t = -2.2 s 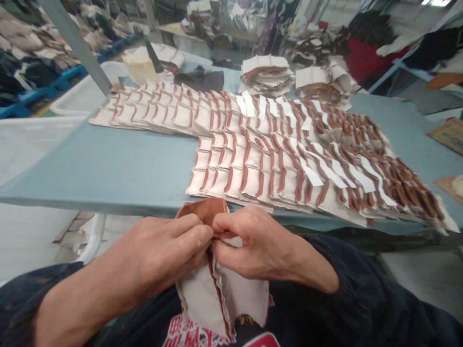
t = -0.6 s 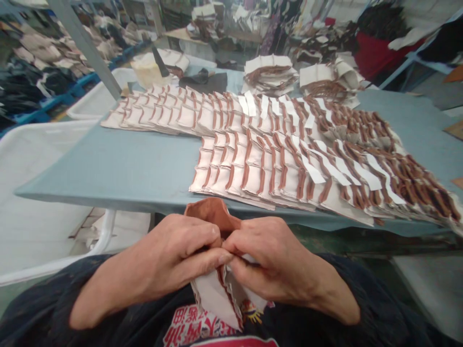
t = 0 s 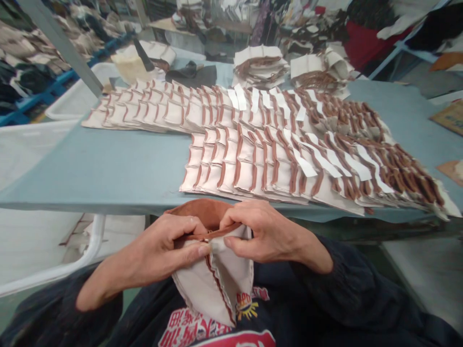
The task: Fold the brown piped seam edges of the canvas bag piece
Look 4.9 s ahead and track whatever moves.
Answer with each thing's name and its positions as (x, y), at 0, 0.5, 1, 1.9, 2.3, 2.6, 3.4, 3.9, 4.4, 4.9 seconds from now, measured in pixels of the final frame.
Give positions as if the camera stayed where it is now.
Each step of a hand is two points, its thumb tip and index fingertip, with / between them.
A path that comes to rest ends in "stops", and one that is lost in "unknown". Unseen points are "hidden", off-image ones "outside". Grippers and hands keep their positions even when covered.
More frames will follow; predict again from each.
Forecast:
cream canvas bag piece with brown lining: (216, 265) (222, 259) (213, 263) (215, 271) (218, 263) (219, 253) (211, 256) (210, 266) (211, 265) (213, 262)
left hand: (209, 242)/(196, 255) (213, 233)/(203, 257) (179, 249)/(170, 267) (200, 233)/(209, 241) (201, 228)/(200, 249) (209, 227)/(203, 248) (204, 219)/(190, 246) (203, 236)/(198, 261) (204, 230)/(195, 256) (205, 224)/(195, 251)
right hand: (232, 236)/(224, 237) (248, 228)/(228, 225) (244, 229)/(243, 232) (220, 238)/(223, 236) (220, 232)/(227, 238) (218, 234)/(229, 233) (204, 228)/(222, 230) (205, 237)/(222, 239) (207, 232)/(223, 235) (208, 230)/(222, 234)

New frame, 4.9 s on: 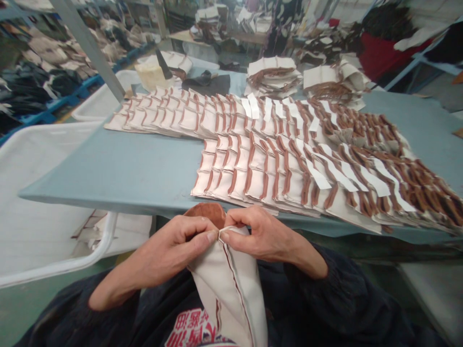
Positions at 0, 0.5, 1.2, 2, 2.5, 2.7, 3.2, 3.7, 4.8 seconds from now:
cream canvas bag piece with brown lining: (226, 270) (223, 270) (219, 263) (214, 269) (215, 272) (215, 272) (212, 273) (211, 267) (215, 274)
left hand: (219, 231)/(208, 257) (212, 234)/(204, 257) (216, 234)/(218, 244) (214, 237)/(211, 258) (217, 244)/(196, 261) (213, 242)/(203, 261) (215, 247)/(200, 261) (209, 236)/(205, 254) (215, 245)/(210, 258)
right hand: (221, 236)/(234, 242) (223, 229)/(224, 225) (223, 232)/(221, 240) (231, 240)/(232, 247) (224, 241)/(226, 249) (223, 241)/(225, 250) (218, 236)/(221, 245) (220, 243)/(221, 247) (230, 238)/(230, 245)

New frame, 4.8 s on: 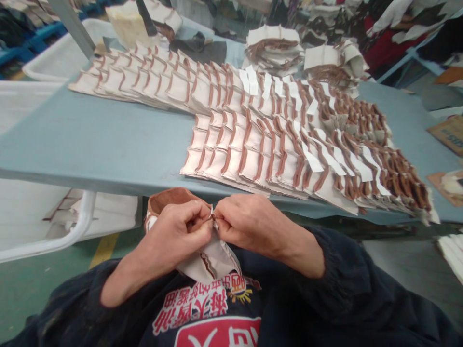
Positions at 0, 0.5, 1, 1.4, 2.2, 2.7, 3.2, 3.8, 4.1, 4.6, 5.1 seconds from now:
cream canvas bag piece with brown lining: (206, 251) (205, 257) (208, 258) (211, 254) (213, 250) (211, 253) (210, 254) (210, 250) (199, 248) (199, 251) (198, 245)
left hand: (207, 223)/(201, 236) (209, 231)/(201, 245) (207, 233)/(193, 247) (210, 229)/(193, 244) (213, 225)/(199, 242) (210, 229)/(200, 244) (208, 231)/(200, 240) (209, 227)/(193, 245) (198, 222)/(193, 240) (198, 223)/(199, 238) (198, 215)/(194, 232)
right hand: (222, 216)/(221, 223) (217, 232)/(219, 238) (216, 230)/(219, 239) (221, 224)/(221, 231) (220, 225)/(222, 230) (218, 232)/(224, 239) (218, 229)/(222, 234) (216, 227)/(219, 232) (203, 236)/(209, 227) (202, 233)/(208, 238) (200, 228)/(210, 235)

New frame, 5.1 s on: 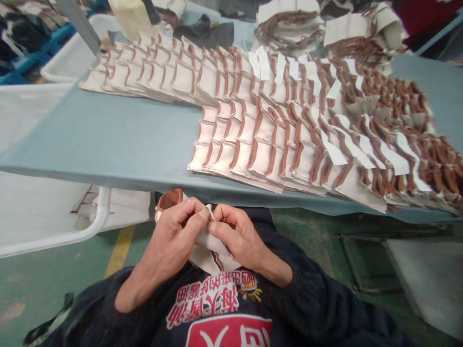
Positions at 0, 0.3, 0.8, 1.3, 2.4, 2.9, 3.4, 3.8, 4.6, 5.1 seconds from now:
cream canvas bag piece with brown lining: (205, 245) (197, 236) (199, 236) (202, 254) (196, 241) (174, 227) (176, 227) (183, 227) (182, 224) (149, 232)
flat cream canvas piece with brown piping: (203, 139) (203, 139) (203, 139) (203, 139) (203, 139) (196, 136) (198, 121) (172, 144) (176, 163) (115, 170)
left hand: (205, 213)/(201, 231) (210, 216)/(197, 231) (205, 210)/(202, 229) (204, 228)/(191, 251) (184, 214)/(186, 233) (156, 209)/(164, 227) (163, 196)/(170, 207) (180, 172)/(184, 187) (159, 171)/(165, 175) (123, 174)/(145, 182)
right hand: (207, 227)/(218, 234) (205, 237)/(219, 238) (209, 232)/(222, 233) (207, 242)/(217, 243) (211, 212)/(212, 217) (195, 170)/(194, 168) (203, 143)/(203, 149) (186, 186)/(182, 183) (199, 178)/(201, 175) (161, 211)/(145, 180)

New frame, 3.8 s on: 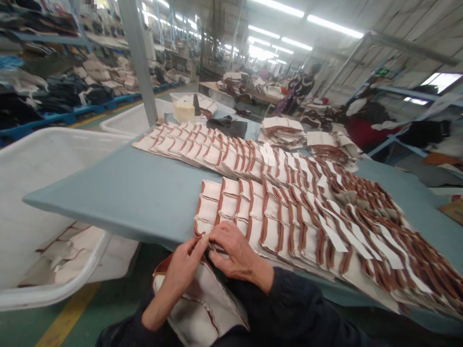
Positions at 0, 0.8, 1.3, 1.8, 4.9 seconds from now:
cream canvas bag piece with brown lining: (203, 304) (201, 300) (185, 311) (208, 338) hidden
flat cream canvas piece with brown piping: (208, 209) (203, 224) (173, 237) (181, 239) (181, 197)
white strip: (264, 154) (264, 154) (264, 154) (264, 154) (258, 142)
left hand: (210, 237)/(206, 251) (191, 233)/(192, 235) (180, 242)/(184, 246) (176, 242)/(206, 272) unknown
right hand: (211, 251)/(207, 248) (219, 241)/(220, 238) (204, 287)/(201, 253) (233, 263)/(225, 270) (257, 144)/(259, 147)

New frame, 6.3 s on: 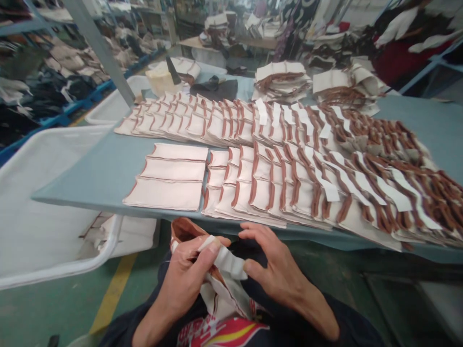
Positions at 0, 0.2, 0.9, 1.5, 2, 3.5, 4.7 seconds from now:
cream canvas bag piece with brown lining: (213, 280) (213, 279) (196, 277) (200, 271) (206, 269) (196, 261) (203, 252)
white strip: (227, 260) (220, 251) (203, 251) (218, 265) (224, 258) (213, 260) (219, 258)
left hand: (222, 241)/(229, 248) (216, 237)/(230, 247) (187, 250)/(216, 237) (203, 256)/(198, 244) (209, 255)/(206, 267) (204, 255)/(194, 278) (211, 263)/(216, 275)
right hand: (236, 263)/(235, 242) (217, 259)/(216, 246) (198, 249)/(208, 261) (221, 263)/(225, 280) (223, 258)/(227, 268) (209, 254)/(213, 264) (216, 253)/(221, 251)

